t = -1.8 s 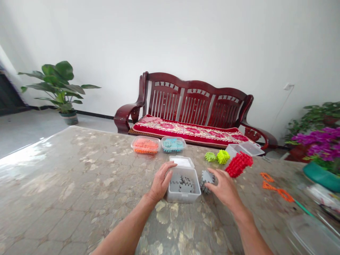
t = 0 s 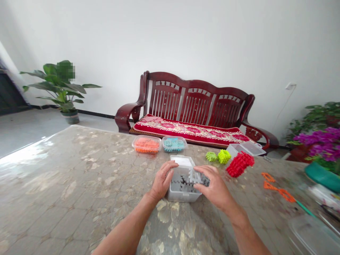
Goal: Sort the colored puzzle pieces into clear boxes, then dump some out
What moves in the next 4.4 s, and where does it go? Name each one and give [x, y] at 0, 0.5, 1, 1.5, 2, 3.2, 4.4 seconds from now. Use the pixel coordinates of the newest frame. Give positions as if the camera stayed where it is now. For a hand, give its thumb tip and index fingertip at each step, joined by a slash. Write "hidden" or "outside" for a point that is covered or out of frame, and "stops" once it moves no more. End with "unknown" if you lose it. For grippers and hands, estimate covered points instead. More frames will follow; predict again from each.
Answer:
gray puzzle piece: hidden [207, 176] [209, 179] [194, 180] hidden hidden hidden
gray puzzle piece: hidden hidden hidden hidden [208, 179] [204, 192] [210, 208]
right hand: [198, 183]/[194, 169] [202, 174]/[199, 167] [211, 184]/[208, 172] [201, 188]/[191, 170] [209, 179]/[207, 171] [210, 196]/[195, 181] [215, 217]/[206, 200]

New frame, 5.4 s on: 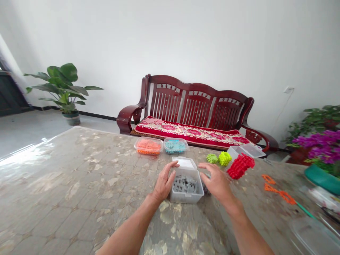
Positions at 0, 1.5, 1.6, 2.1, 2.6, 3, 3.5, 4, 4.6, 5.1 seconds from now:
gray puzzle piece: hidden hidden hidden [209, 180] [205, 175] [180, 187] stops
gray puzzle piece: hidden hidden hidden hidden hidden hidden [209, 183] [208, 176] [193, 186] [193, 186]
right hand: [202, 173]/[198, 167] [191, 182]/[184, 168] [191, 179]/[184, 166] [210, 187]/[209, 172] [207, 182]/[205, 167] [186, 190]/[180, 176] [209, 185]/[209, 175] [209, 180]/[208, 169] [212, 181]/[208, 173] [211, 190]/[208, 176]

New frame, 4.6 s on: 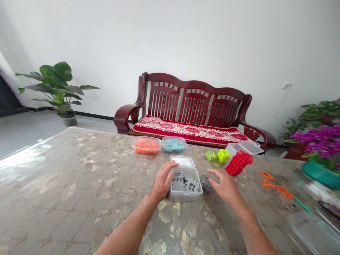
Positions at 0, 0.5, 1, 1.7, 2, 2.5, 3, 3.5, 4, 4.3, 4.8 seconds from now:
gray puzzle piece: [206, 182] [207, 181] [197, 173] hidden hidden hidden hidden hidden hidden hidden hidden
gray gear-shaped puzzle piece: hidden hidden hidden hidden [206, 181] [207, 174] [180, 171] [183, 174] [182, 181] [178, 183] [178, 185]
left hand: [172, 171]/[179, 166] [172, 171]/[179, 167] [173, 171]/[179, 167] [173, 171]/[179, 168] [173, 171]/[179, 168] [172, 171]/[179, 168] [171, 170]/[173, 159] [172, 170]/[174, 160] [172, 170]/[174, 160] stops
right hand: [211, 179]/[207, 171] [209, 187]/[207, 174] [202, 178]/[199, 165] [207, 179]/[203, 172] [209, 187]/[208, 176] [210, 178]/[210, 168] [186, 176]/[182, 163] [191, 180]/[186, 171] [189, 186]/[183, 179] [187, 186]/[180, 179] [187, 185]/[179, 181]

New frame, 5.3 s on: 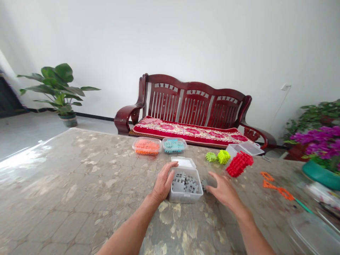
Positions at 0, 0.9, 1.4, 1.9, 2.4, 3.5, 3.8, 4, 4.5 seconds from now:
gray puzzle piece: [205, 184] [194, 185] hidden hidden hidden hidden hidden hidden hidden
gray puzzle piece: hidden [206, 187] [206, 187] [208, 185] [196, 176] [189, 182] [189, 182] hidden hidden
left hand: [173, 172]/[177, 164] [173, 171]/[178, 165] [172, 172]/[179, 166] [172, 171]/[179, 166] [173, 171]/[179, 166] [172, 171]/[179, 166] [172, 171]/[179, 166] [172, 171]/[177, 163] [173, 167]/[168, 156]
right hand: [209, 185]/[208, 172] [199, 190]/[191, 176] [209, 179]/[206, 171] [209, 188]/[207, 177] [200, 182]/[197, 165] [193, 180]/[189, 181] [192, 179]/[188, 180] [196, 173]/[194, 169] [194, 175]/[189, 168]

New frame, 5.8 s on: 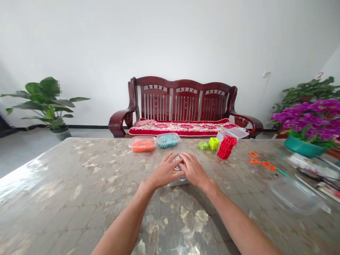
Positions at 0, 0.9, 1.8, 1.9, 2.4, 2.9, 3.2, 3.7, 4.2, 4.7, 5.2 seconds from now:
clear square box with labeled hinged lid: [177, 174] [180, 170] [174, 161] [171, 160] [164, 152] [164, 152] [164, 152] [164, 152] [164, 152] [167, 155] [180, 151]
left hand: [182, 173]/[185, 160] [176, 177]/[186, 160] [166, 168]/[173, 151] [163, 166]/[171, 150] [159, 157]/[163, 144] [159, 159]/[148, 146] [166, 175]/[159, 161] [168, 177]/[165, 164] [166, 159]/[164, 141] [161, 160]/[170, 145] unknown
right hand: [180, 163]/[177, 155] [178, 179]/[176, 158] [187, 178]/[182, 164] [187, 178]/[181, 168] [186, 178]/[180, 173] [186, 177]/[180, 173] [190, 172]/[184, 169] [190, 172]/[184, 169] [190, 170]/[184, 169] [189, 171]/[184, 170] [187, 180]/[181, 181]

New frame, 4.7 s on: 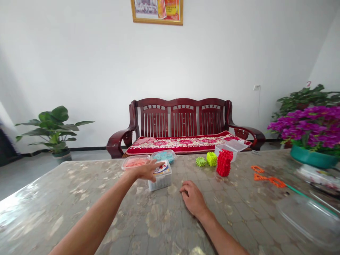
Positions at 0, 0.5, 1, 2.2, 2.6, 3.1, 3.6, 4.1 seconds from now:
clear square box with labeled hinged lid: [160, 175] [174, 170] [186, 165] [187, 157] stops
empty clear box with hinged lid: [228, 149] [228, 149] [228, 149] [228, 149] [228, 149] [228, 149] [227, 149] [240, 148]
right hand: [185, 193]/[179, 192] [182, 205]/[176, 207] [181, 204]/[175, 206] [182, 203]/[175, 204] [182, 209]/[179, 211] [249, 163]/[245, 157] [230, 156]/[226, 153] [237, 155]/[236, 158]

